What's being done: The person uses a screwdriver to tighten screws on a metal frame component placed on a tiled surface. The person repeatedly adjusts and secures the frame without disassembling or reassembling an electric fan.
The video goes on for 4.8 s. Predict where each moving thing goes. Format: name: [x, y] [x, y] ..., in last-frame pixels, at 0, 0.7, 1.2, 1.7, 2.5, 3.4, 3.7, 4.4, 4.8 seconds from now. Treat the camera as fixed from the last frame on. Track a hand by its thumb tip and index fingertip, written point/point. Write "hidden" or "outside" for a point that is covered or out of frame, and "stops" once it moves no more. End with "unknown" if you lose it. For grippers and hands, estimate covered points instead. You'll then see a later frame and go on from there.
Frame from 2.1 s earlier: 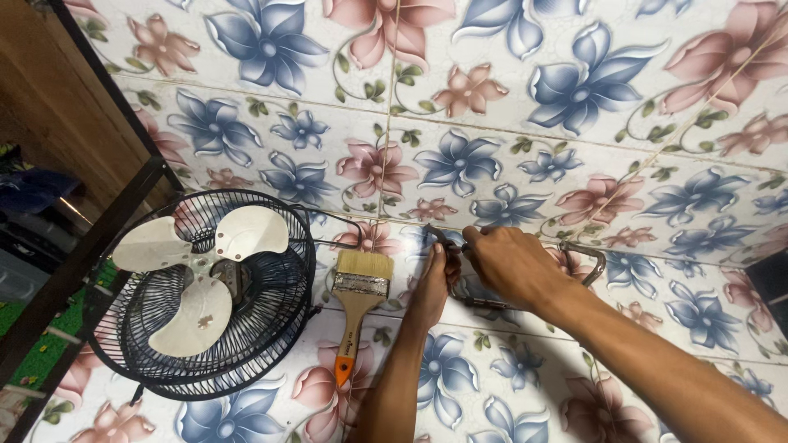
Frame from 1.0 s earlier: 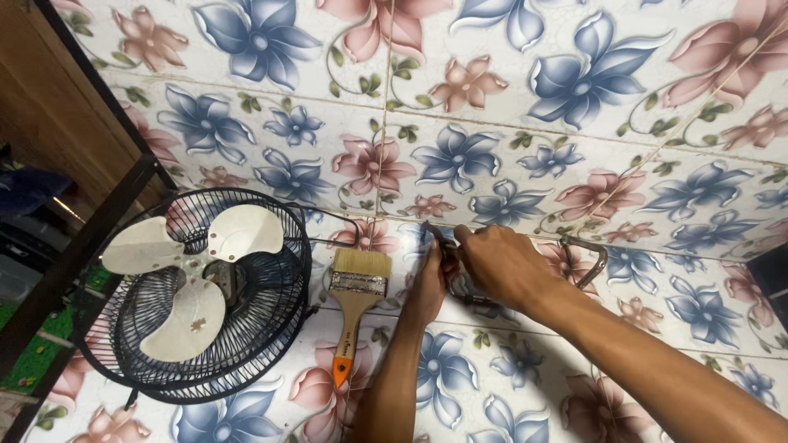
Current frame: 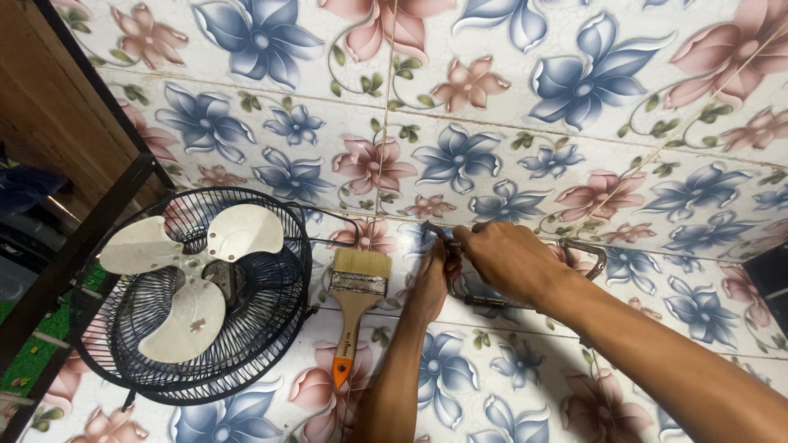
black-handled screwdriver: [454, 242] [471, 243] [459, 243] [477, 248] [455, 244] [475, 247] [464, 244] stops
right hand: [480, 250]/[469, 240] [473, 256]/[484, 232] [482, 253]/[475, 240] [475, 264]/[485, 234] [484, 255]/[476, 242] [481, 267]/[487, 232] [503, 264]/[479, 243] [461, 231]/[477, 231] [486, 247]/[471, 234]

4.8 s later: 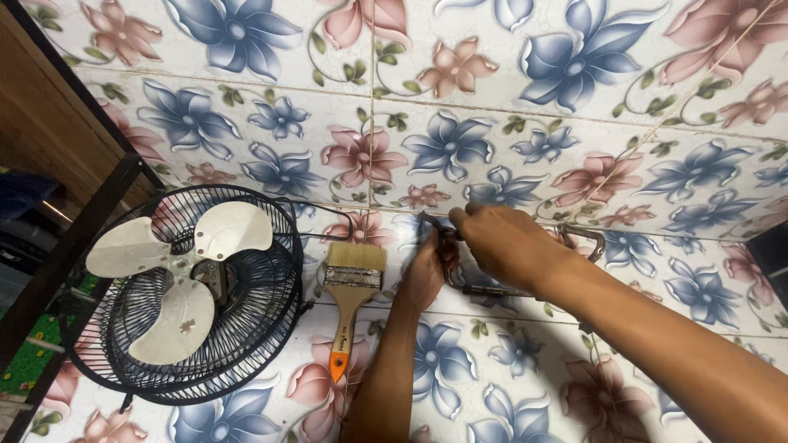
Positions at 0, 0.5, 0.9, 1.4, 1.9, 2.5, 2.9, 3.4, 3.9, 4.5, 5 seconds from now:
black-handled screwdriver: [454, 234] [469, 239] [484, 241] [459, 232] [452, 229] [556, 314] [566, 342] [585, 354] [512, 336] [520, 345] [591, 377]
U-shaped metal frame: [505, 292] [504, 291] [505, 291] [503, 290] [498, 288] [519, 292] [539, 292] [632, 358] stops
left hand: [432, 228]/[449, 237] [436, 229]/[454, 236] [433, 228]/[459, 237] [433, 228]/[454, 232] [434, 229]/[452, 234] [434, 228]/[457, 232] [422, 224]/[446, 221] [631, 318]/[637, 305] [563, 338]/[570, 336] [567, 344]/[573, 343] [643, 291]/[638, 293]
right hand: [479, 236]/[463, 223] [469, 238]/[485, 245] [488, 260]/[487, 225] [499, 250]/[467, 228] [459, 228]/[474, 228] [563, 314]/[565, 330] [572, 359]/[579, 352] [577, 362]/[588, 363] [669, 402]/[683, 405] [610, 381]/[624, 377] [588, 390]/[599, 393]

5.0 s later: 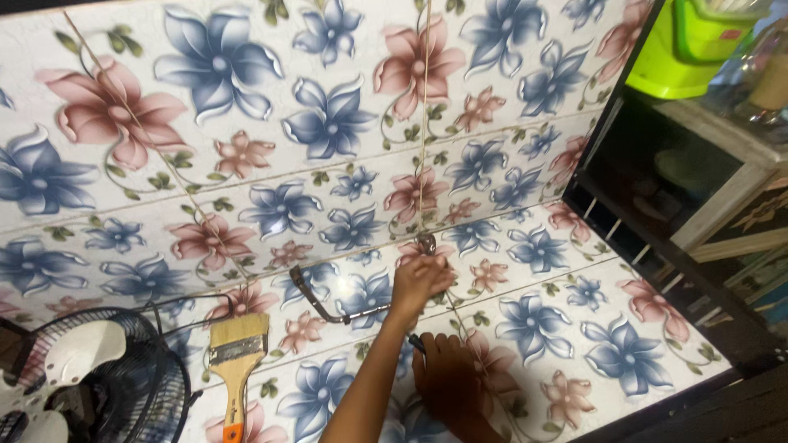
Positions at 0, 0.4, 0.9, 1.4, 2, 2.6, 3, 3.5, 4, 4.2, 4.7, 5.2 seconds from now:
black-handled screwdriver: [416, 342] [415, 339] [417, 337] [421, 338] [415, 335] [414, 336] [413, 334] [412, 333] [415, 335] [436, 322] [447, 254] [439, 251]
left hand: [439, 260]/[444, 263] [419, 253]/[424, 254] [427, 252]/[428, 250] [436, 247]/[432, 242] [427, 248]/[421, 237] [422, 249]/[426, 253] [418, 249]/[425, 248] [415, 249]/[418, 244] [414, 250]/[419, 245] stops
right hand: [416, 353]/[425, 352] [415, 349]/[425, 348] [415, 346]/[426, 343] [417, 345]/[425, 343] [415, 344]/[424, 340] [414, 343]/[422, 339] [413, 342]/[420, 336] [411, 342]/[418, 333] [414, 342]/[420, 329] [431, 325]/[436, 316] [447, 262]/[451, 251] [439, 258]/[442, 248]

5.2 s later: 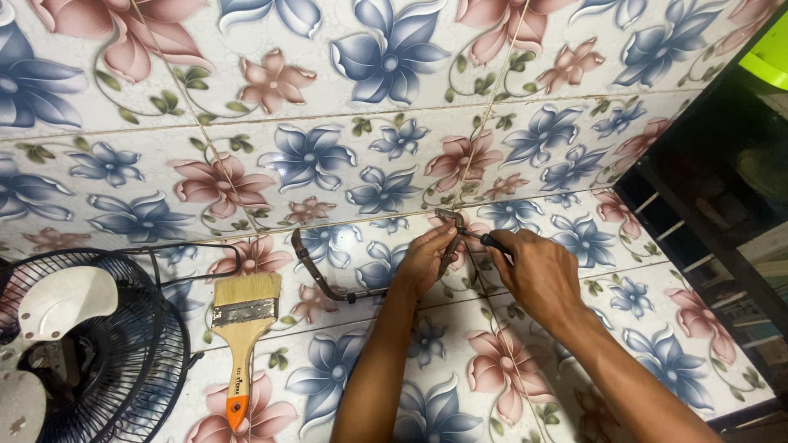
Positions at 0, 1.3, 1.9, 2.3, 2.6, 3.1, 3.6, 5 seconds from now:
black-handled screwdriver: [491, 241] [491, 231] [481, 236] stops
right hand: [492, 250]/[495, 238] [482, 238]/[501, 247] [484, 245]/[493, 235] [477, 231]/[498, 246] [495, 243]/[489, 235] [473, 226]/[494, 236] [487, 241]/[491, 236] [480, 237]/[498, 249]

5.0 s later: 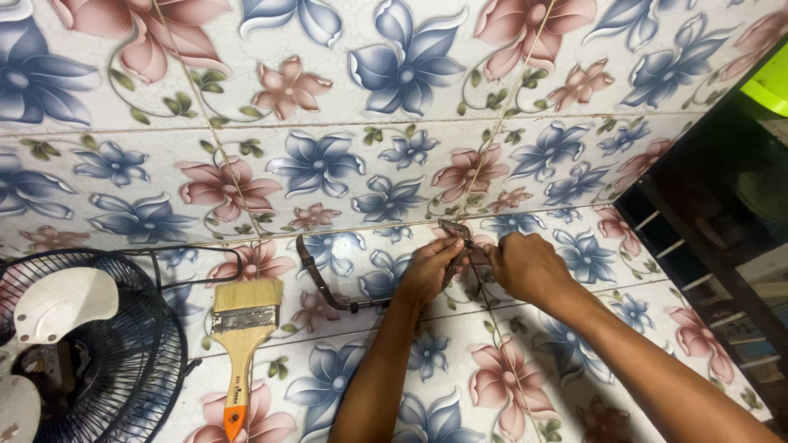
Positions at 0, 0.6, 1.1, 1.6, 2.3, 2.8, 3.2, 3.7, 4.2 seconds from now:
right hand: [489, 250]/[506, 263] [489, 251]/[501, 251] [507, 266]/[509, 248] [485, 248]/[505, 257] [487, 252]/[504, 252] [505, 263]/[503, 247] [483, 246]/[501, 238] [493, 270]/[497, 249] [497, 247]/[515, 251]

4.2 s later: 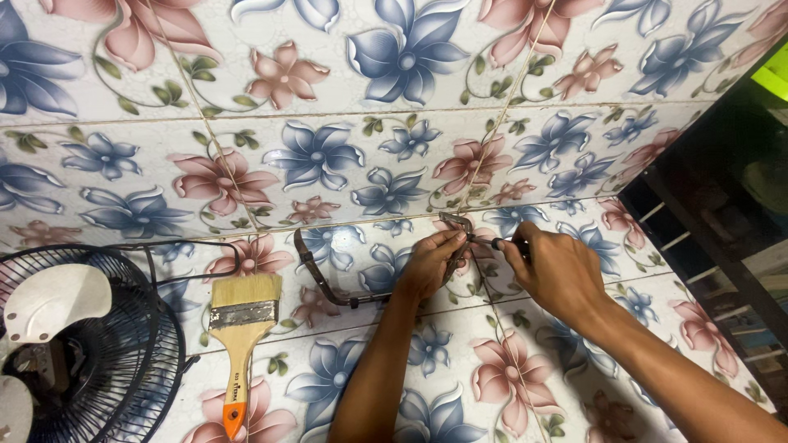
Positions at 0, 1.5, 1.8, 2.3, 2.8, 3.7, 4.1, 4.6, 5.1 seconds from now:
black-handled screwdriver: [505, 245] [493, 245] stops
left hand: [460, 236]/[468, 237] [464, 234]/[458, 251] stops
right hand: [503, 243]/[521, 247] [494, 244]/[519, 271] [518, 258]/[508, 244] [490, 247]/[512, 266] [504, 261]/[503, 245] [511, 255]/[503, 243] [493, 244]/[513, 255] [499, 255]/[504, 241] [497, 242]/[515, 256]

